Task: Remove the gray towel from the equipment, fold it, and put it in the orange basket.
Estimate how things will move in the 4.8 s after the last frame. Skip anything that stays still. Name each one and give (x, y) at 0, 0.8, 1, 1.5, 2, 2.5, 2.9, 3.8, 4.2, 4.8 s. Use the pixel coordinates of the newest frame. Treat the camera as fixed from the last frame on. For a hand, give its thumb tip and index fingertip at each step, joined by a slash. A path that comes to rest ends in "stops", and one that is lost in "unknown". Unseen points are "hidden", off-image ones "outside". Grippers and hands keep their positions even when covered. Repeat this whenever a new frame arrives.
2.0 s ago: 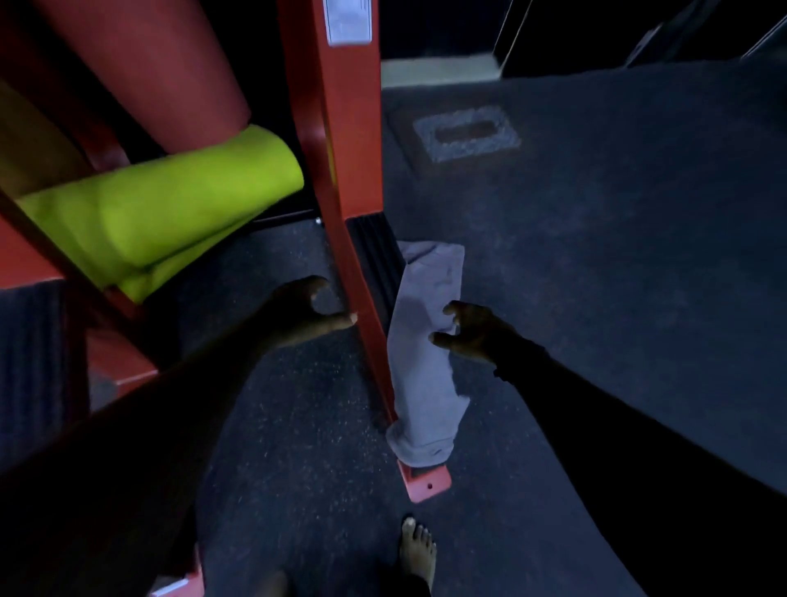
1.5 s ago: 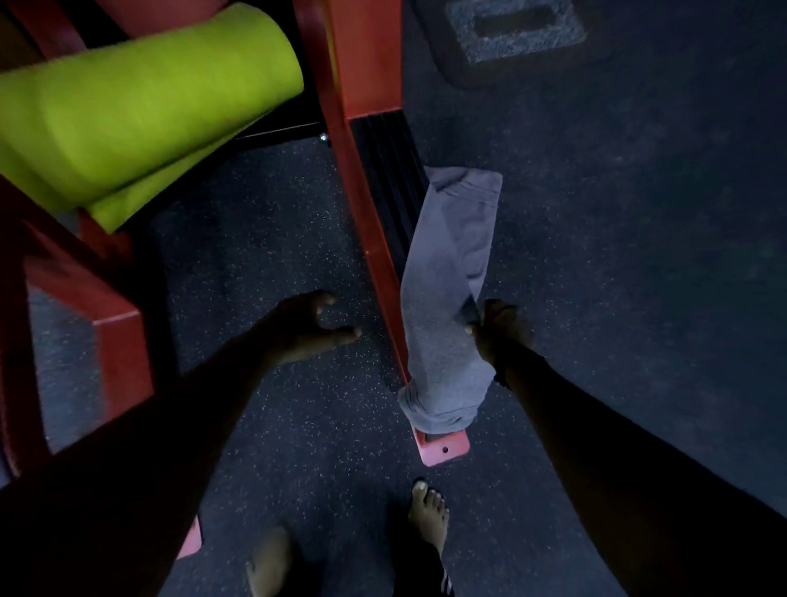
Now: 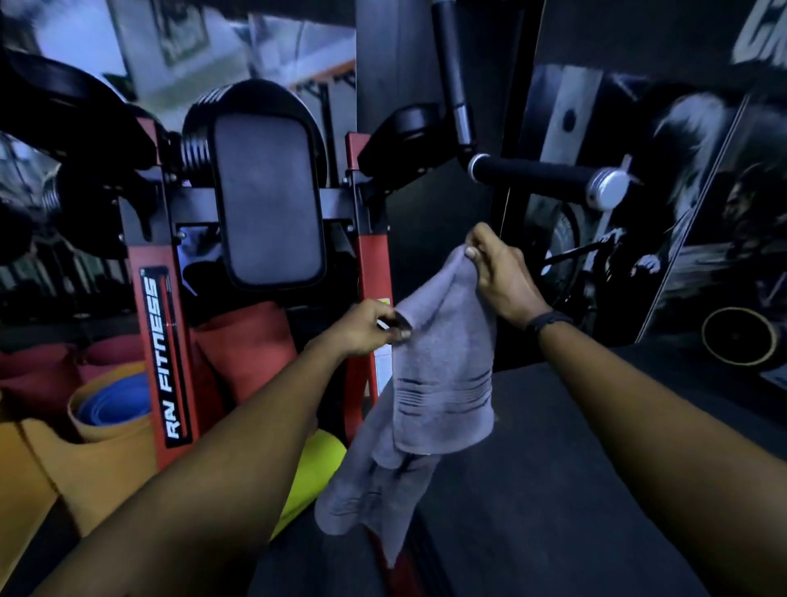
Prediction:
gray towel with white emblem: (430, 388) (568, 505) outside outside outside outside (451, 537) (351, 531) outside outside
left hand: (408, 339)/(408, 340) (453, 328)/(465, 321) (498, 283)/(496, 309) (564, 304)/(615, 281) (268, 374)/(247, 364) outside/(290, 580) (320, 544)/(295, 553) (76, 311)/(76, 324) outside (77, 506)/(97, 457)
right hand: (467, 251)/(474, 259) (577, 282)/(585, 295) (607, 414)/(627, 425) (600, 469)/(585, 371) (440, 374)/(456, 435) (536, 190)/(496, 218) (603, 140)/(563, 173) (600, 345)/(585, 279) (580, 344)/(599, 355) (620, 371)/(620, 333)

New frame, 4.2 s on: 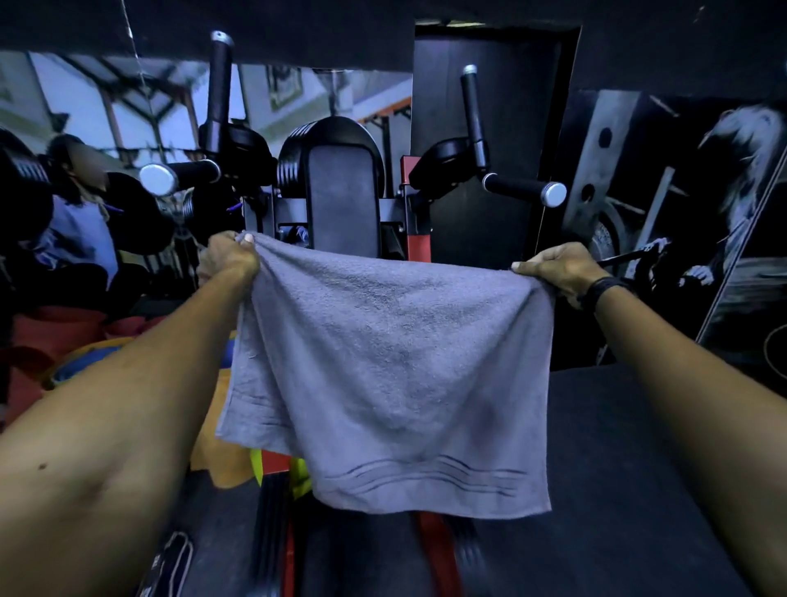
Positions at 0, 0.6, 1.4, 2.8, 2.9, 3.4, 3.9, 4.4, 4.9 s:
gray towel with white emblem: (400, 375) (419, 402) (384, 375) (413, 402) (407, 397) (368, 381) (412, 364) (413, 342) (408, 349)
left hand: (241, 234)/(242, 244) (288, 315)/(294, 300) (249, 257)/(246, 260) (400, 296)/(403, 289) (399, 281)/(400, 279) (371, 234)/(364, 245) (326, 244)/(319, 256) (327, 218)/(322, 233) (286, 214)/(335, 236)
right hand: (511, 269)/(521, 275) (534, 285)/(536, 267) (536, 287)/(540, 283) (431, 285)/(440, 278) (432, 292)/(443, 294) (442, 344)/(446, 354) (456, 266)/(472, 244) (461, 264)/(462, 272) (452, 218)/(431, 232)

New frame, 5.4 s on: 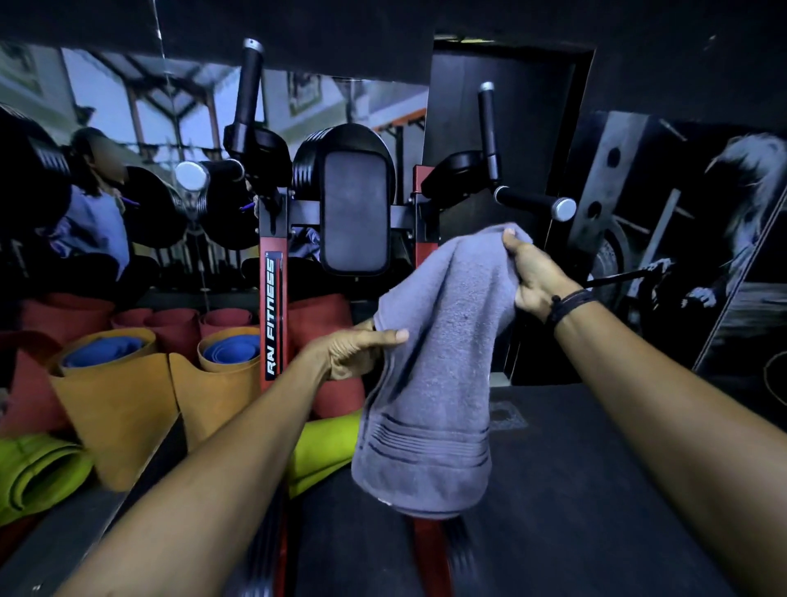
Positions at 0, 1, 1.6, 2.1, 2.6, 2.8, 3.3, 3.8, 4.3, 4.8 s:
gray towel with white emblem: (437, 369) (423, 354) (419, 348) (417, 356) (438, 343) (445, 343) (560, 371) (760, 538) hidden hidden
left hand: (414, 347)/(422, 326) (380, 296)/(383, 275) (365, 275)/(358, 261) (392, 289)/(385, 276) (383, 273)/(369, 276) (386, 276)/(370, 265) (424, 306)/(403, 276) (594, 390)/(574, 350) outside unknown
right hand: (500, 231)/(478, 240) (483, 309)/(482, 282) (508, 281)/(511, 288) (473, 314)/(477, 294) (483, 278)/(483, 266) (478, 261)/(475, 249) (544, 302)/(558, 295) (747, 424)/(783, 424) unknown

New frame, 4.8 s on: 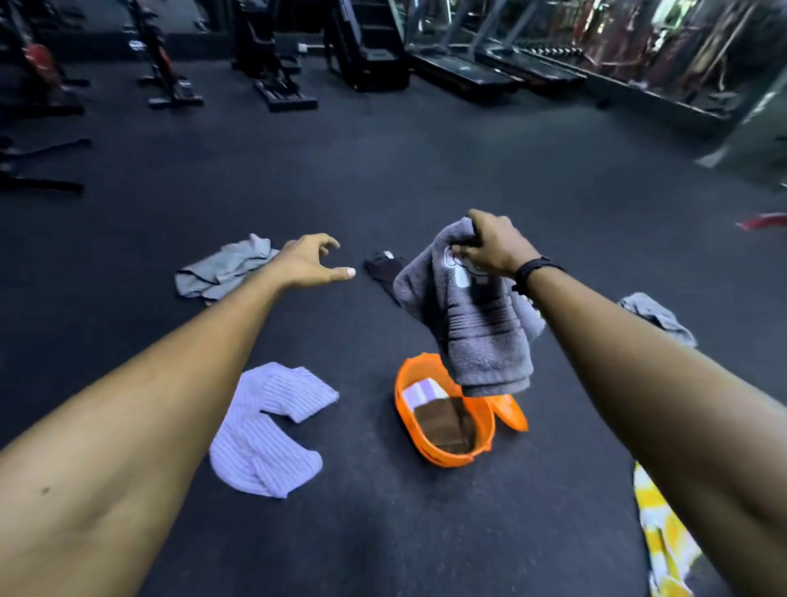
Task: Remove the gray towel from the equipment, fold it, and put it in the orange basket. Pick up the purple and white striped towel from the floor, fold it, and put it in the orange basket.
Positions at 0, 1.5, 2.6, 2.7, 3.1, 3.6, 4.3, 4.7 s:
gray towel with white emblem: (475, 310) (458, 387) (429, 405) (430, 400) stops
left hand: (356, 274)/(339, 251) (438, 391)/(434, 388) (434, 412)/(414, 384) (435, 406)/(415, 380) (433, 334)/(411, 320) (436, 187)/(405, 182) (304, 204)/(230, 207) (152, 379)/(23, 410)
right hand: (451, 252)/(470, 239) (465, 370)/(466, 366) (441, 415)/(427, 383) (439, 407)/(428, 378) (444, 325)/(444, 311) (459, 165)/(457, 159) (339, 147)/(323, 129) (221, 262)/(201, 230)

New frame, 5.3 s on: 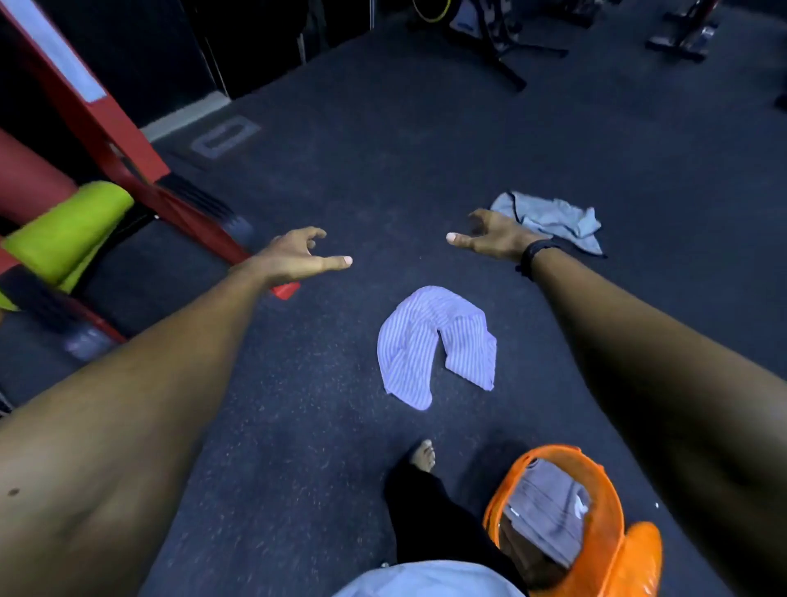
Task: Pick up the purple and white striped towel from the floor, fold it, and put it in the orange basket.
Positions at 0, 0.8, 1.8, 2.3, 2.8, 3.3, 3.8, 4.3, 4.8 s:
purple and white striped towel: (428, 335) (428, 335) (432, 337) (456, 271) (499, 139) (487, 83) (476, 79) (476, 86) (468, 105)
left hand: (354, 259)/(329, 238) (387, 293)/(378, 283) (387, 341)/(380, 334) (413, 225)/(401, 218) (449, 45)/(445, 56) outside outside outside outside
right hand: (446, 236)/(469, 221) (433, 303)/(446, 301) (417, 342)/(423, 342) (457, 182)/(464, 187) outside outside outside outside outside

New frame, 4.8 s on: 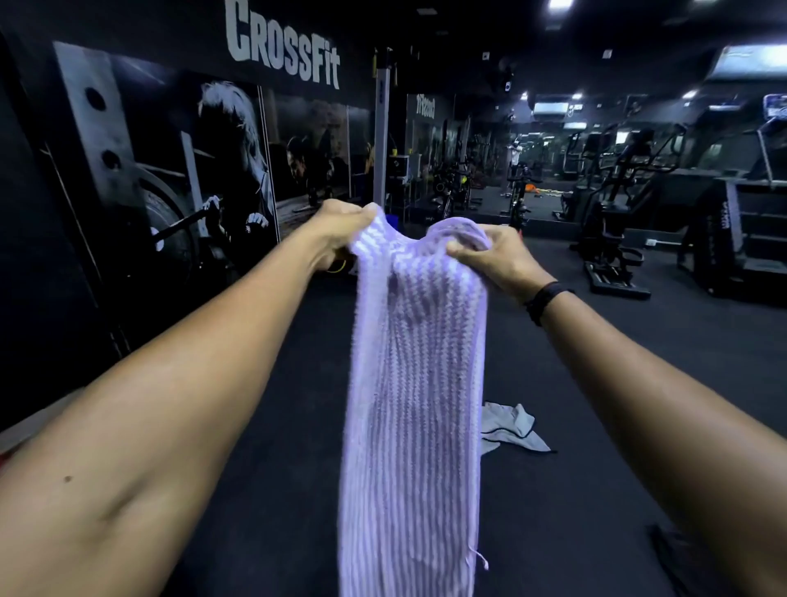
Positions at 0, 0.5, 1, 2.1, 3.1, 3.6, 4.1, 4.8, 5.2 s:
purple and white striped towel: (416, 412) (417, 387) (410, 388) (429, 363) (417, 355) (427, 379) (415, 392) (433, 403) (465, 396)
left hand: (380, 210)/(378, 229) (423, 259)/(421, 252) (396, 227)/(386, 241) (408, 174)/(412, 175) (388, 149)/(369, 163) (395, 276)/(421, 306) (413, 240)/(415, 245) (397, 272)/(374, 244) (432, 259)/(417, 209)
right hand: (443, 252)/(442, 250) (438, 223)/(441, 232) (451, 220)/(469, 236) (467, 199)/(467, 186) (446, 318)/(437, 306) (469, 211)/(458, 216) (458, 306)/(456, 308) (480, 249)/(481, 250) (504, 265)/(505, 230)

